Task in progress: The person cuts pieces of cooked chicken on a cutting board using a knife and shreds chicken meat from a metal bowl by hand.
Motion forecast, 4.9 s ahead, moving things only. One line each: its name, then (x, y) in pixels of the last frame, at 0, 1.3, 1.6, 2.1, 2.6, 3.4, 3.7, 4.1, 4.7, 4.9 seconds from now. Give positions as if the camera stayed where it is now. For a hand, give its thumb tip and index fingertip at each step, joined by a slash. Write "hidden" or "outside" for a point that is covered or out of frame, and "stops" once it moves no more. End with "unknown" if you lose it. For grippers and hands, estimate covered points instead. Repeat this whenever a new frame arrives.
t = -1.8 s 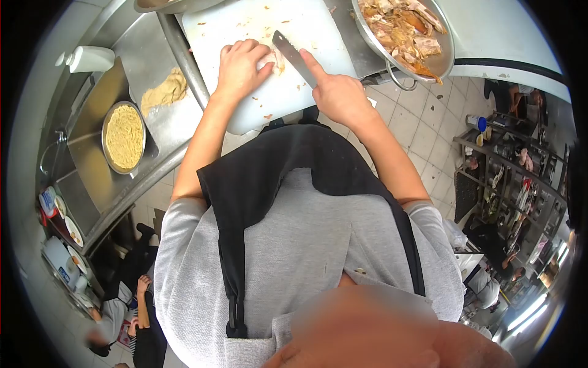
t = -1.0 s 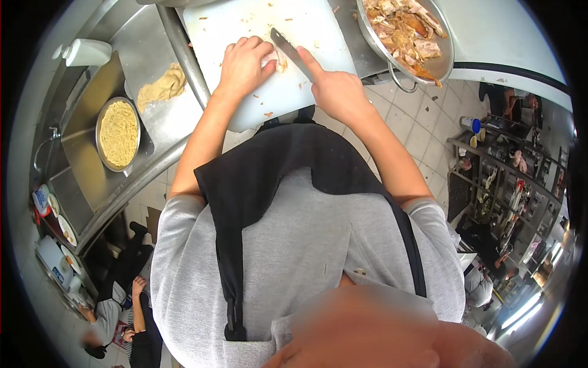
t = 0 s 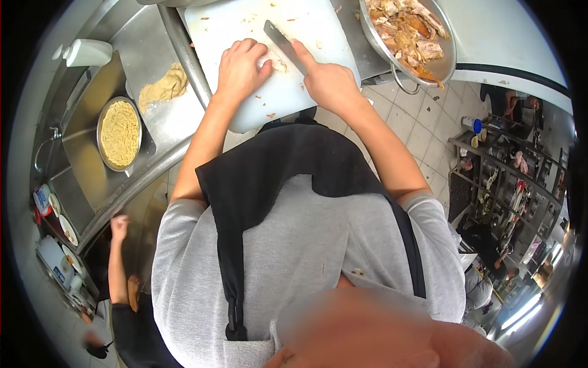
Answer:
steel cleaver: (286, 47) (282, 52) (271, 51) (275, 58) (278, 48) (301, 52) (287, 70) (281, 68) (276, 61) (285, 52)
chunk of cooked chicken: (269, 62) (262, 65) (262, 65) (260, 67) (259, 66) (262, 79) (262, 76) stops
left hand: (269, 63)/(266, 54) (261, 64)/(257, 53) (260, 64)/(257, 53) (257, 64)/(254, 53) (255, 61)/(253, 48) (251, 81)/(247, 78) (245, 81)/(251, 68) (258, 76)/(258, 64) stops
right hand: (310, 79)/(294, 44) (311, 80)/(292, 47) (300, 79)/(282, 47) (307, 83)/(284, 52) (304, 72)/(287, 42) (324, 80)/(315, 47) (314, 95)/(300, 62) (312, 95)/(292, 63) (311, 89)/(288, 58) (315, 85)/(292, 54)

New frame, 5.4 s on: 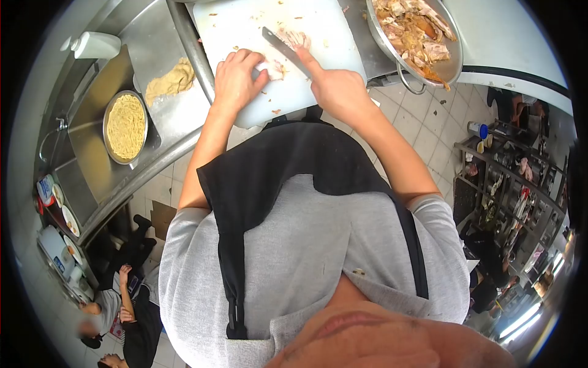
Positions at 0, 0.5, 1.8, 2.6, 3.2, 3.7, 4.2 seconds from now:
steel cleaver: (287, 52) (278, 60) (336, 38) stops
bunch of sliced chicken strips: (295, 40) (295, 40) (298, 49) (288, 37) outside outside hidden
left hand: (263, 72)/(261, 61) (263, 73)/(260, 63) (285, 48)/(292, 40) (278, 48)/(274, 42) outside outside (267, 83)/(265, 75)
right hand: (317, 84)/(298, 52) (313, 89)/(291, 57) (337, 59)/(349, 38) (337, 59)/(346, 38) (339, 59)/(346, 37) (341, 61)/(347, 39) (337, 59)/(346, 37)

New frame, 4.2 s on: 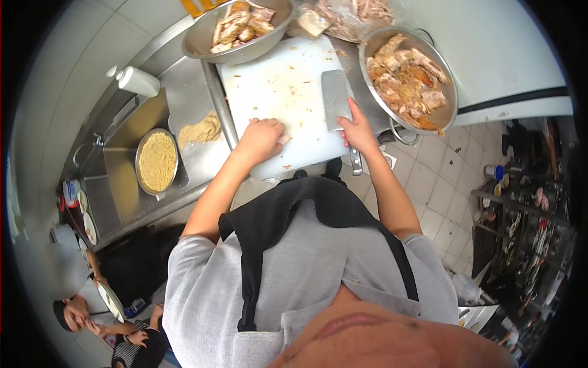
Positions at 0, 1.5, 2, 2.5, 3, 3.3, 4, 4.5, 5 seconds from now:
steel cleaver: (336, 100) (244, 118) (244, 118) (245, 114) (244, 112) (244, 112) (243, 114) (240, 115) (315, 113)
left hand: (279, 141)/(278, 134) (270, 275)/(263, 277) (289, 345)/(297, 358) outside outside (340, 360)/outside (255, 268)/(243, 266) (205, 352)/(195, 349) (223, 256)/(214, 248)
right hand: (338, 119)/(347, 98) (256, 128)/(244, 106) (254, 127)/(245, 104) (256, 124)/(248, 102) (256, 124)/(251, 100) (256, 127)/(250, 102) (255, 125)/(249, 101) (254, 123)/(248, 105) (331, 142)/(330, 121)

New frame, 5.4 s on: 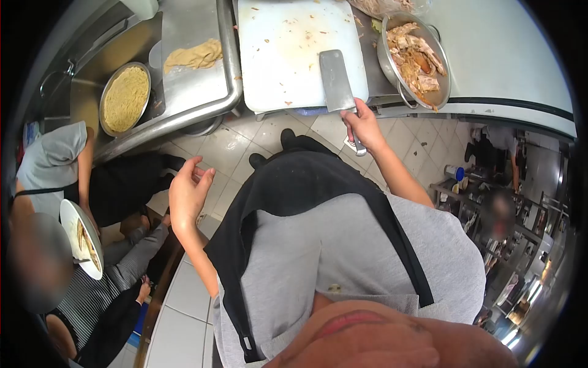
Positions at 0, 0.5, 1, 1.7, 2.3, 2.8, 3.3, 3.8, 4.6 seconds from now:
steel cleaver: (336, 81) (335, 47) (346, 45) stops
left hand: (210, 172)/(201, 159) (237, 136)/(226, 122) (268, 53)/(263, 41) (303, 39)/(299, 39) (279, 50)/(277, 50) (291, 63)/(287, 63) (279, 70)/(275, 72) (272, 75)/(269, 77) (257, 98)/(247, 84)
right hand: (342, 111)/(342, 102) (354, 83)/(352, 65) (351, 75)/(352, 65) (350, 70)/(348, 63) stops

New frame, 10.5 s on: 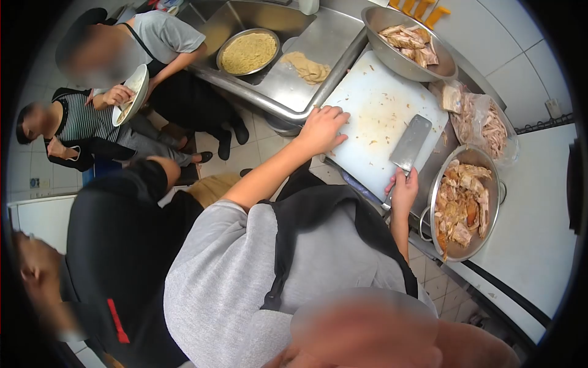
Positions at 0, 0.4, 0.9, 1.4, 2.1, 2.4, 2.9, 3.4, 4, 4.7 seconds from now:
left hand: (343, 137)/(347, 117) (349, 130)/(347, 129) (335, 137)/(334, 135) (334, 138)/(332, 137) (329, 131)/(328, 130) (337, 135)/(335, 134) (327, 130)/(325, 130) (323, 128)/(322, 128) (436, 47)/(444, 40) (349, 146)/(353, 138)

